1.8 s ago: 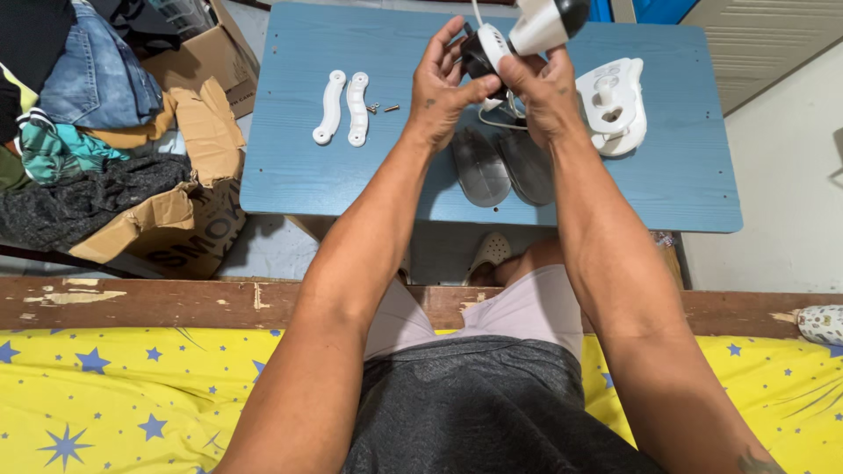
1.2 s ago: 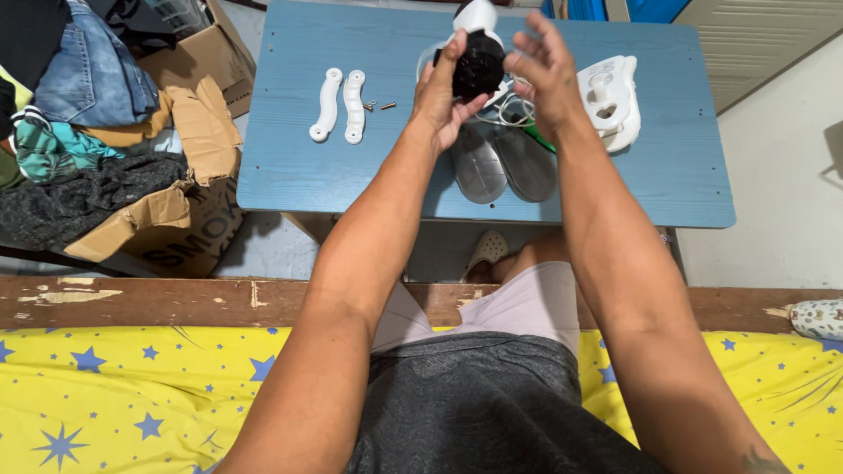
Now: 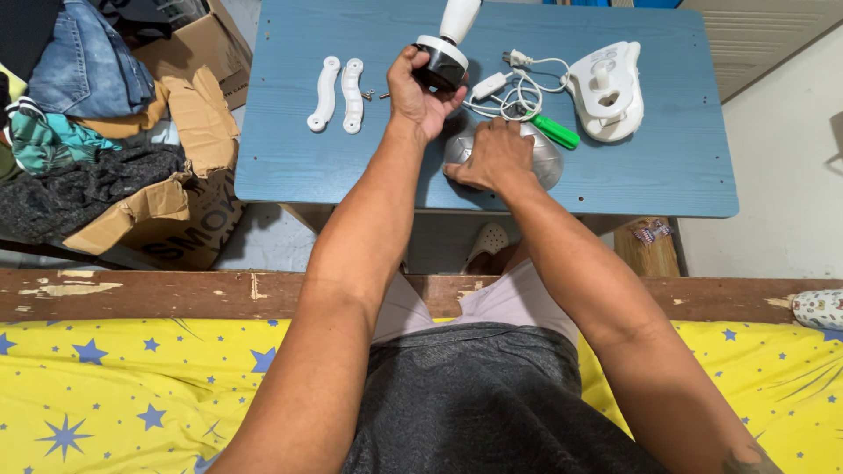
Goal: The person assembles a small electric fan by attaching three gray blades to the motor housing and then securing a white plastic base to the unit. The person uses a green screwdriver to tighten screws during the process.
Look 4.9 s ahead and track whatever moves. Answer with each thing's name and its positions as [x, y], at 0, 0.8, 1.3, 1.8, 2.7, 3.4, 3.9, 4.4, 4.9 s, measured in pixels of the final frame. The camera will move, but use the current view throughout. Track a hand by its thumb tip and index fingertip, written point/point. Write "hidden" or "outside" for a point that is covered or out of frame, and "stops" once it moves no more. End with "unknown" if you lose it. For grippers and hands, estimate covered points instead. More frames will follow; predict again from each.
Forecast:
white and black fan motor housing: [441, 61] [436, 48] [432, 36] [442, 32] [443, 31] [448, 32] stops
translucent gray fan blade: [466, 151] [468, 138] [493, 108] [483, 106] [484, 103] [475, 119] [475, 119] [476, 119] [488, 116]
left hand: [416, 46]/[443, 50] [431, 41]/[424, 31] [432, 36]/[414, 21] [439, 30]/[424, 9] [441, 32]/[425, 6] [443, 32]/[437, 10] [442, 33]/[436, 11] [444, 29]/[436, 7] [418, 17]/[453, 14]
right hand: [447, 173]/[487, 134] [456, 165]/[491, 129] [477, 133]/[512, 75] [466, 134]/[502, 65] [461, 123]/[501, 69] [489, 91]/[487, 98] [487, 88]/[487, 98] [488, 88]/[487, 96] [495, 83]/[494, 93]

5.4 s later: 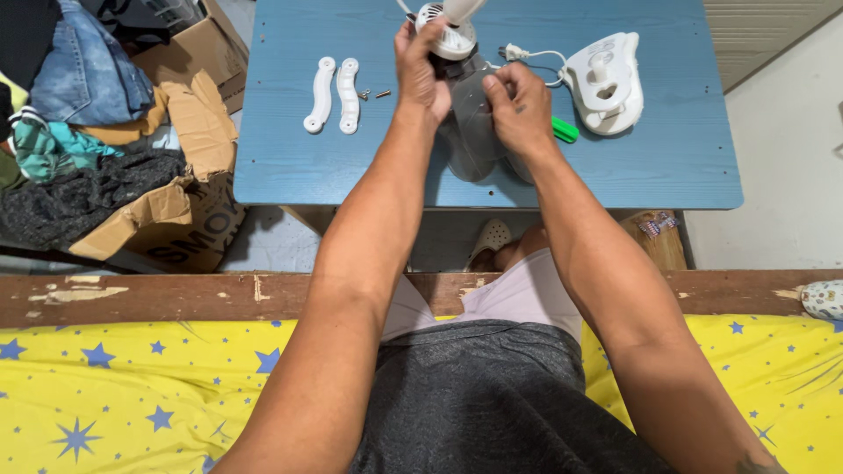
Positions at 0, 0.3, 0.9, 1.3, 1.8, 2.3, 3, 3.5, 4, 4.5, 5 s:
white and black fan motor housing: [448, 36] [447, 24] [459, 23] [438, 19] [457, 17] [461, 18] [464, 19] [465, 21] [466, 27] [473, 50] [467, 68]
translucent gray fan blade: [476, 113] [483, 105] [478, 135] [518, 138] [484, 112] [487, 108] [489, 107] [488, 108] [483, 110] [497, 124] [508, 133]
left hand: [436, 26]/[421, 9] [435, 16]/[416, 10] [451, 13]/[425, 11] [427, 9]/[406, 19] [439, 4]/outside [444, 5]/outside [446, 5]/outside [449, 6]/outside [453, 16]/[449, 2] [457, 33]/[457, 16] [453, 49]/[454, 46]
right hand: [489, 77]/[492, 86] [498, 76]/[499, 84] [489, 73]/[482, 99] [452, 78]/[474, 83] [485, 85]/[481, 84] [488, 79]/[487, 83] [487, 77]/[489, 85] [488, 79]/[489, 87] [486, 78]/[485, 90] [495, 97]/[492, 98] [495, 100]/[501, 112]

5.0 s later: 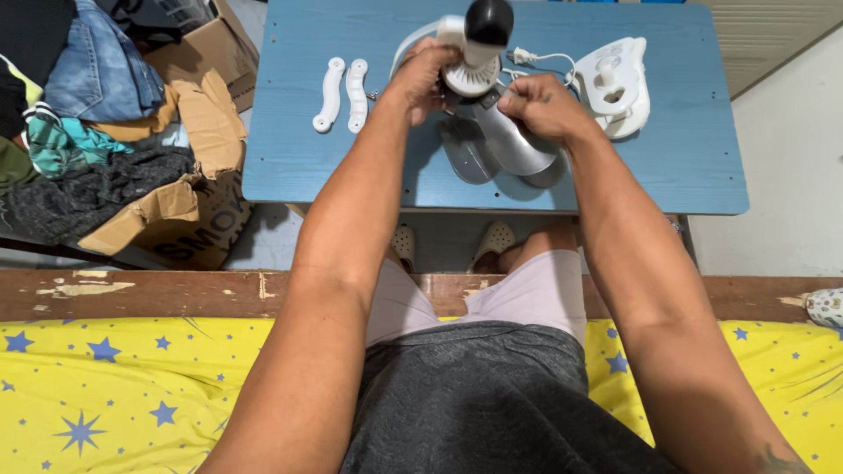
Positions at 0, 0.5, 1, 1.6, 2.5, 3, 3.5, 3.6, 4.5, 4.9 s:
white and black fan motor housing: [472, 68] [442, 38] [455, 43] [457, 45] [476, 48] [483, 43] [486, 47] [486, 47] [459, 41] [470, 69]
translucent gray fan blade: [512, 134] [524, 29] [537, 29] [535, 26] [550, 28] [559, 28] [563, 31] [564, 31] [491, 6] [477, 13]
translucent gray fan blade: hidden [523, 151] [520, 141] [517, 137] [521, 130] [521, 125] [520, 125] [521, 127] [537, 58] [557, 31]
left hand: [458, 50]/[459, 47] [420, 31]/[430, 25] [427, 35]/[449, 38] [434, 38]/[451, 43] [450, 24]/[456, 27] [458, 19]/[463, 23] [465, 21]/[466, 27] [463, 21]/[466, 27] [428, 24]/[446, 21] [450, 34]/[474, 63]
right hand: [499, 101]/[505, 113] [506, 123]/[536, 107] [496, 148]/[521, 116] [498, 148]/[523, 114] [510, 91]/[516, 99] [513, 87]/[521, 99] [512, 84]/[515, 94] [510, 84]/[515, 97] [534, 75]/[546, 70] [558, 47]/[561, 42]

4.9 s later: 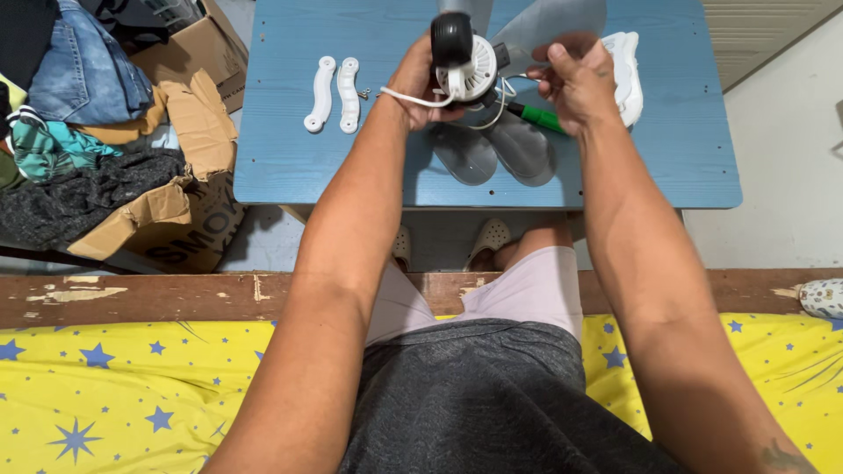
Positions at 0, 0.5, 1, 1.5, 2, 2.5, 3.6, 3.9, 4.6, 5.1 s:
white and black fan motor housing: [465, 67] [453, 57] [452, 56] [459, 58] [461, 57] [464, 46] [459, 50] [460, 38] [502, 59] [497, 82]
translucent gray fan blade: [472, 11] [420, 14] [415, 15] [423, 13] [428, 10] hidden [420, 2] [397, 7] [404, 16] [397, 62]
translucent gray fan blade: [552, 28] [516, 22] [509, 23] [519, 20] [527, 16] [530, 16] [517, 7] [494, 3] [515, 8] [486, 15]
translucent gray fan blade: [524, 153] [516, 142] [510, 132] [502, 131] [525, 112] [524, 104] [520, 94] [545, 47] [604, 34] [600, 24]
left hand: [444, 31]/[469, 61] [440, 32]/[451, 47] [435, 31]/[451, 48] [444, 33]/[456, 48] [445, 30]/[452, 41] [444, 14]/[453, 32] [432, 21]/[444, 41] [426, 19]/[450, 38] [480, 3]/outside [516, 42]/[458, 4]
right hand: [553, 44]/[556, 39] [492, 158]/[522, 120] [514, 133]/[513, 127] [508, 140]/[505, 133] [533, 86]/[529, 86] [528, 76]/[532, 86] [520, 62]/[531, 63] [530, 63]/[523, 64] [555, 55]/[545, 54] [547, 57]/[539, 55]

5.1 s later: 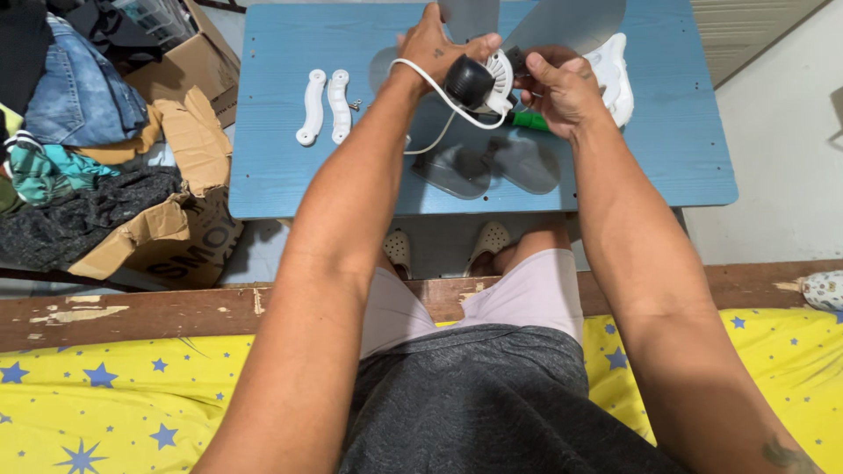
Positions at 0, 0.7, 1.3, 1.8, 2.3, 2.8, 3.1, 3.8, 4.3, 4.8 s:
white and black fan motor housing: [485, 83] [476, 79] [467, 69] [462, 72] [468, 72] [471, 76] [473, 77] [466, 59] [481, 44] [483, 47]
translucent gray fan blade: [385, 68] [372, 95] [369, 113] [365, 115] [364, 108] [367, 110] [388, 114] [433, 123] [452, 114] [440, 125]
translucent gray fan blade: [470, 17] [441, 25] [420, 23] [416, 21] [426, 23] [431, 24] [432, 21] [397, 14] [415, 13] [388, 22]
translucent gray fan blade: [573, 24] [525, 24] [502, 19] [503, 17] [512, 20] [522, 22] [527, 21] [484, 1] outside outside
translucent gray fan blade: [524, 165] [524, 165] [517, 148] [545, 127] [543, 112] [544, 112] [544, 111] [544, 62] [579, 15] outside
left hand: [501, 42]/[442, 8] [476, 44]/[419, 26] [461, 36]/[413, 35] [460, 39]/[414, 38] [467, 39]/[417, 22] [470, 44]/[426, 33] [474, 50]/[427, 34] [454, 32]/[401, 40] [461, 28]/[426, 57] [458, 87]/outside
right hand: [532, 56]/[525, 55] [518, 50]/[514, 60] [501, 166]/[512, 125] [532, 100]/[533, 93] [532, 89]/[531, 71] [527, 88]/[521, 75] [526, 92]/[522, 84] [516, 64]/[524, 55] [495, 61]/[494, 53] [492, 69]/[495, 46]

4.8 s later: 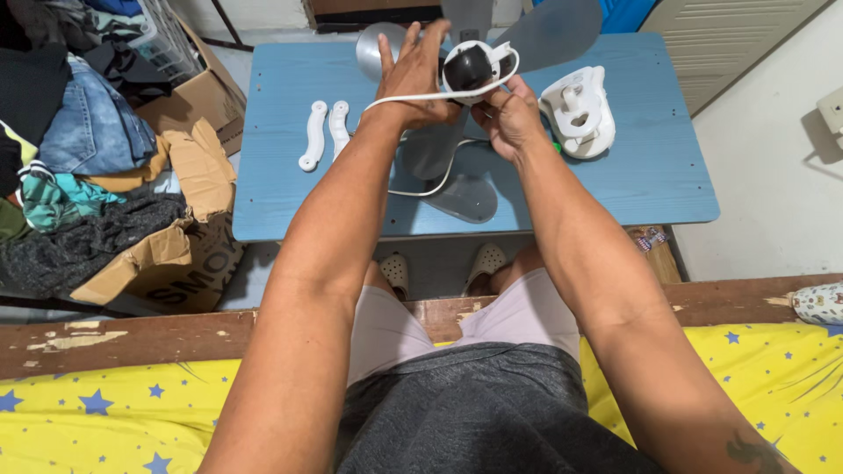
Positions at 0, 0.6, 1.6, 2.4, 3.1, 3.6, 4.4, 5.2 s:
white and black fan motor housing: [472, 72] [449, 69] [458, 66] [450, 72] [454, 77] [460, 76] [457, 74] [454, 60]
translucent gray fan blade: [432, 146] [431, 149] [458, 152] [442, 157] [446, 162] [456, 162] [462, 157] [464, 146]
translucent gray fan blade: [381, 50] [349, 83] [365, 106] [353, 104] [357, 110] [364, 115] stops
translucent gray fan blade: [468, 15] [415, 28] [413, 29] [409, 34] [410, 37] [414, 34] [408, 32] [400, 24]
translucent gray fan blade: [553, 33] [495, 27] [505, 27] [499, 34] [505, 36] [514, 32] [505, 27] [496, 20]
translucent gray fan blade: [464, 196] [464, 196] [503, 107] [504, 112] [508, 117] [517, 113] [532, 99] [530, 80]
left hand: [449, 111]/[443, 26] [436, 113]/[441, 32] [462, 115]/[454, 38] [448, 123]/[448, 47] [452, 127]/[452, 63] [467, 126]/[463, 48] [463, 120]/[454, 52] [460, 109]/[451, 43]
right hand: [481, 94]/[484, 72] [469, 166]/[469, 144] [496, 121]/[490, 74] [502, 130]/[504, 71] [491, 133]/[497, 73] [491, 130]/[500, 73] [533, 84]/[535, 81] [534, 80]/[536, 81]

